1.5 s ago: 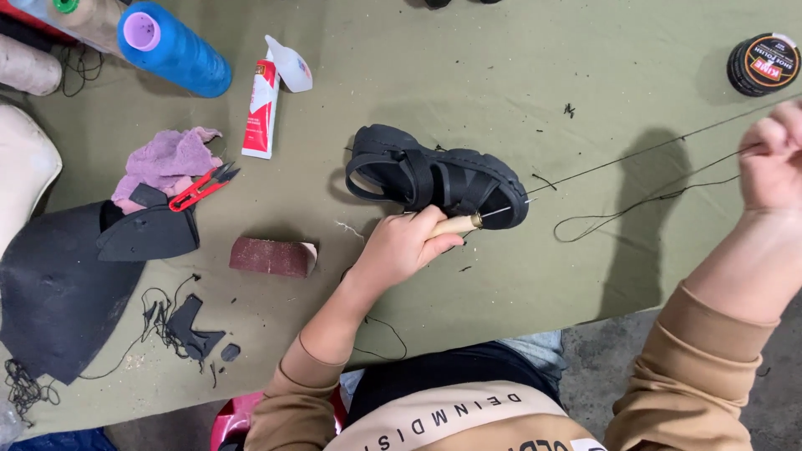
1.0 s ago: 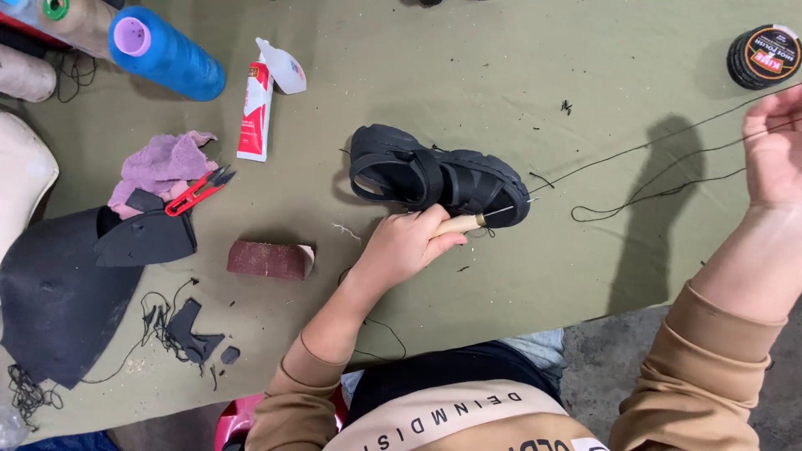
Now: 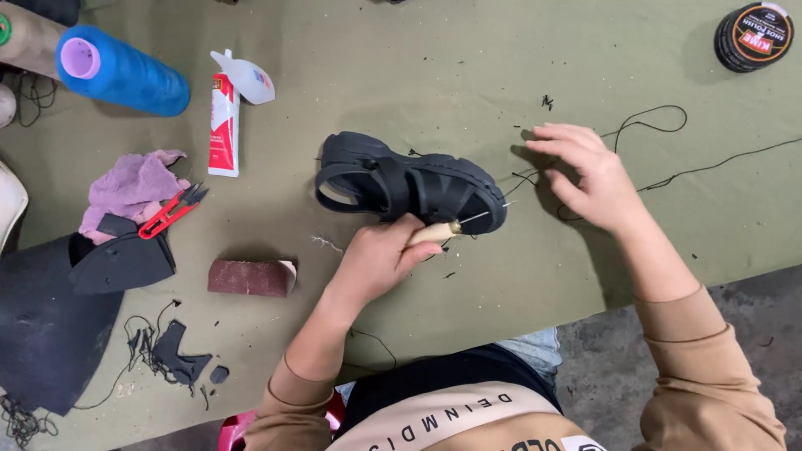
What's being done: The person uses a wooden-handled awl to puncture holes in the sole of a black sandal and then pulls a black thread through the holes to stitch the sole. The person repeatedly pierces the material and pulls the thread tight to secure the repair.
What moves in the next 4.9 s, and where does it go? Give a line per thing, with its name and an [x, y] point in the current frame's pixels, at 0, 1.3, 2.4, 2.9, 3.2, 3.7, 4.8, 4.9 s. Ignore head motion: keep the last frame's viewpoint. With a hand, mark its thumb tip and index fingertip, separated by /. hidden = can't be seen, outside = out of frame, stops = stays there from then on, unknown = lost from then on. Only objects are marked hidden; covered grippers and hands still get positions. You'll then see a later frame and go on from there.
black sandal: [411, 184] [362, 171] [371, 163] [369, 162] [368, 162] [371, 160] [416, 156] [416, 156]
wooden-handled awl: [446, 229] [378, 213] [388, 201] [387, 199] [386, 199] [390, 198] [459, 184] [459, 185]
long black thread: [627, 129] [570, 183] [575, 186] [575, 186] [573, 185] [575, 181] [621, 122] [622, 122]
left hand: [437, 249]/[420, 238] [365, 236]/[362, 232] [375, 222]/[364, 225] [374, 221]/[365, 224] [374, 219]/[366, 224] [375, 219]/[368, 224] [454, 204]/[421, 210] [456, 205]/[420, 211]
right hand: [550, 169]/[532, 148] [607, 176]/[621, 186] [633, 189]/[624, 195] [625, 194]/[619, 197] [623, 191]/[608, 187] [634, 183]/[627, 186] [761, 91]/[743, 99] [755, 83]/[740, 101]

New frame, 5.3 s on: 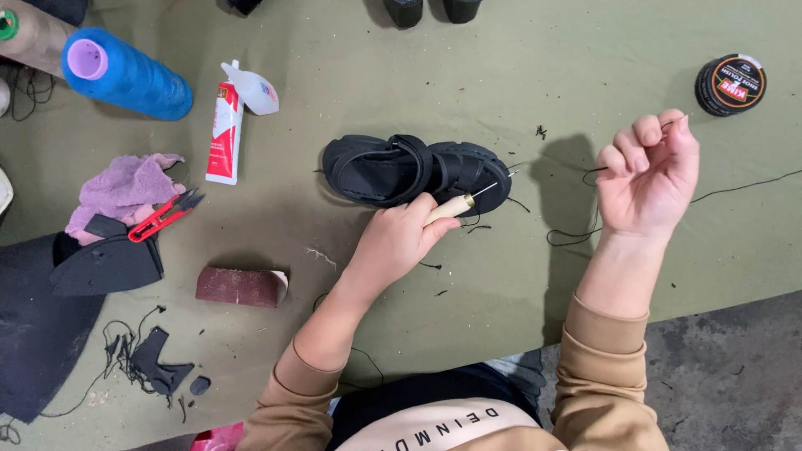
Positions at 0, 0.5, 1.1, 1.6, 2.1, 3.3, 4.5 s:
wooden-handled awl: [457, 204] [457, 205] [459, 202] [457, 200] [459, 181] [468, 191] [462, 191]
long black thread: [591, 194] [611, 217] [619, 218] [622, 219] [597, 217] [606, 223] [604, 220]
left hand: [453, 224]/[418, 227] [456, 225]/[431, 222] [456, 223]/[431, 221] [456, 218]/[433, 218] [460, 197]/[438, 206] [468, 212]/[434, 222] [461, 214]/[431, 212]
right hand: [679, 125]/[676, 123] [527, 163]/[529, 152] [526, 170]/[553, 144] [531, 172]/[543, 150] [490, 164]/[509, 142] [483, 170]/[498, 163] [482, 166]/[492, 163]

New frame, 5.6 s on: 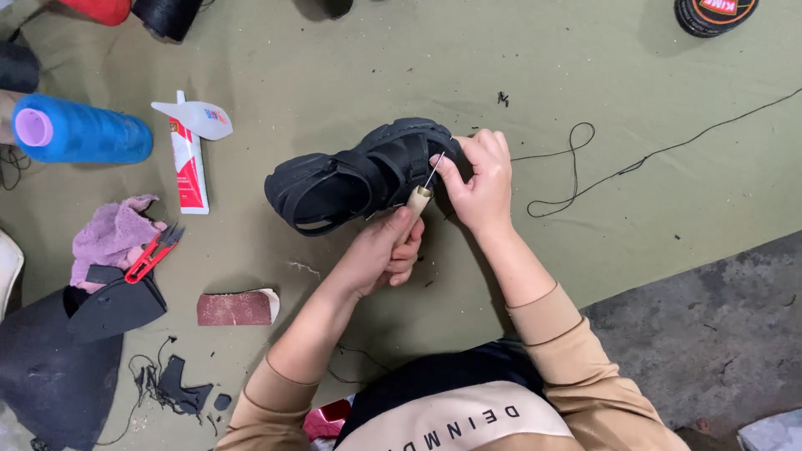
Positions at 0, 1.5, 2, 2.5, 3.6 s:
black sandal: [366, 174] [365, 161] [366, 161] [369, 146] [366, 171]
wooden-handled awl: [419, 200] [417, 194] [417, 197] [402, 208] [397, 216]
left hand: [406, 204]/[418, 236] [411, 200]/[411, 229] [421, 210]/[398, 231] [407, 222]/[387, 238] [400, 231]/[381, 251]
right hand: [433, 155]/[444, 152] [436, 156]/[455, 174] [436, 155]/[456, 173] [437, 149]/[464, 174] [432, 166]/[449, 170]

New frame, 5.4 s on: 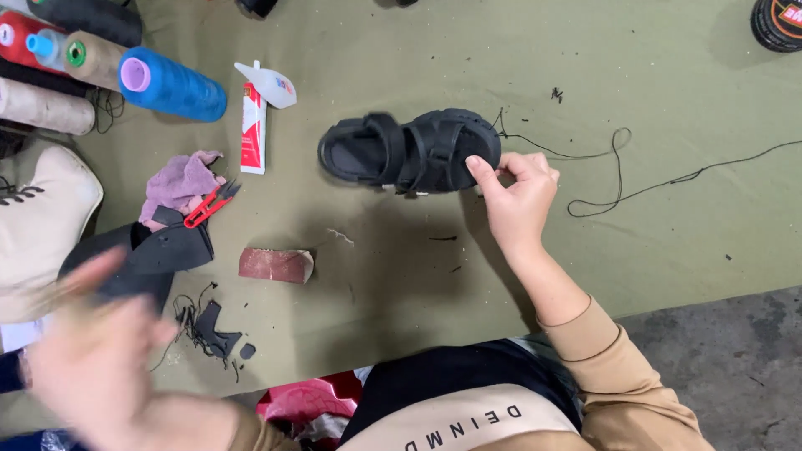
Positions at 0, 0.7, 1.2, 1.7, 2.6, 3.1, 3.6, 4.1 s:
wooden-handled awl: [78, 313] [147, 258] [170, 234] [447, 81] [449, 81] [444, 78] [440, 81] [355, 108]
long black thread: [618, 188] [622, 169] [602, 170] [609, 168] [590, 142] [554, 176] [619, 200] [643, 200]
left hand: [131, 333]/[129, 328] [170, 277]/[154, 261] [193, 248]/[203, 224] [439, 97]/[431, 97] [440, 97]/[425, 104] [441, 94]/[426, 102] [440, 95]/[421, 106] [362, 121]/[348, 107]
right hand: [472, 161]/[487, 183] [526, 153]/[520, 141] [505, 149]/[506, 152] [518, 189]/[526, 196] [572, 201]/[580, 219] [591, 190]/[585, 202] [709, 228]/[708, 219] outside

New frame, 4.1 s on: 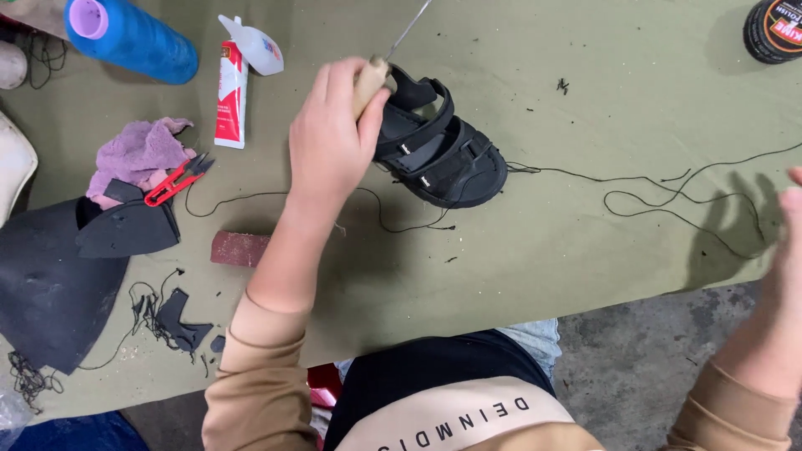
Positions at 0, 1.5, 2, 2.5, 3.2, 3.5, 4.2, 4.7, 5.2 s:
black sandal: [432, 140] [431, 127] [421, 134] [417, 134] [412, 143] [415, 130] [422, 126] [425, 118] [421, 145]
wooden-handled awl: [373, 78] [336, 157] stops
long black thread: [639, 194] [667, 187] [660, 168] [640, 166] [645, 195] [630, 193] [609, 182] [609, 174] [603, 195]
left hand: [381, 93]/[364, 76] [487, 174]/[482, 186] [393, 152]/[395, 167] [327, 197]/[327, 207] [403, 210]/[395, 202] [469, 204]/[458, 210] [462, 146]/[438, 180] [441, 130]/[426, 177] [439, 130]/[431, 175]
right hand: [788, 193]/[794, 172] [534, 142]/[526, 135] [457, 174]/[454, 142] [454, 172]/[450, 143] [487, 215]/[487, 180] [498, 212]/[502, 221] [525, 223]/[511, 241] [515, 249]/[498, 268] [523, 287]/[527, 306]

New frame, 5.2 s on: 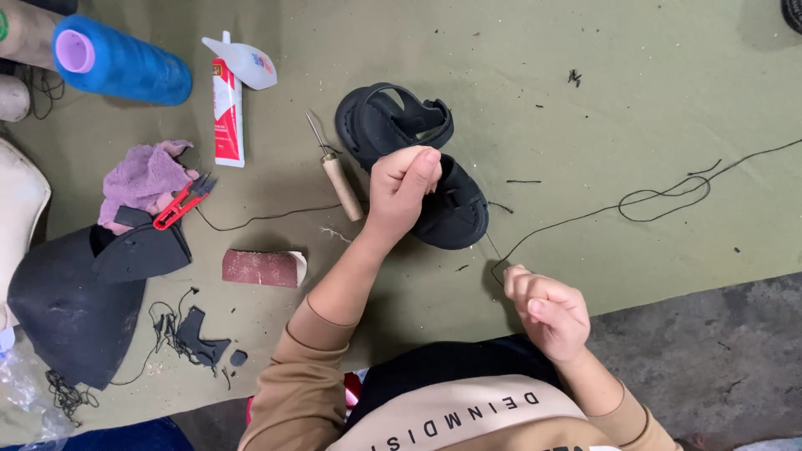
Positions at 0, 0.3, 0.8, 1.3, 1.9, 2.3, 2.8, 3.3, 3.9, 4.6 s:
black sandal: [414, 164] [412, 167] [373, 175] [395, 166] [420, 140] [417, 139] [404, 153] stops
wooden-handled awl: [335, 173] [335, 173] [335, 173] [335, 173] [335, 173] [335, 173] [335, 173] [335, 173] [335, 173] [297, 202]
long black thread: [614, 208] [618, 211] [600, 227] [609, 221] [630, 203] [637, 200] [648, 202] [653, 208] [648, 210] [641, 213]
left hand: [431, 148]/[427, 194] [423, 152]/[420, 200] [309, 153]/[336, 197] [350, 135]/[373, 182] [411, 98]/[436, 136] [456, 110]/[440, 138] [302, 177]/[287, 191] [283, 230]/[289, 192] unknown
right hand: [530, 306]/[536, 323] [507, 326]/[513, 335] [447, 360]/[462, 362] [503, 328]/[492, 332] [795, 234]/[772, 255] outside/[788, 257] outside [746, 234]/[782, 216] [471, 206]/[504, 164] [475, 186]/[498, 162]

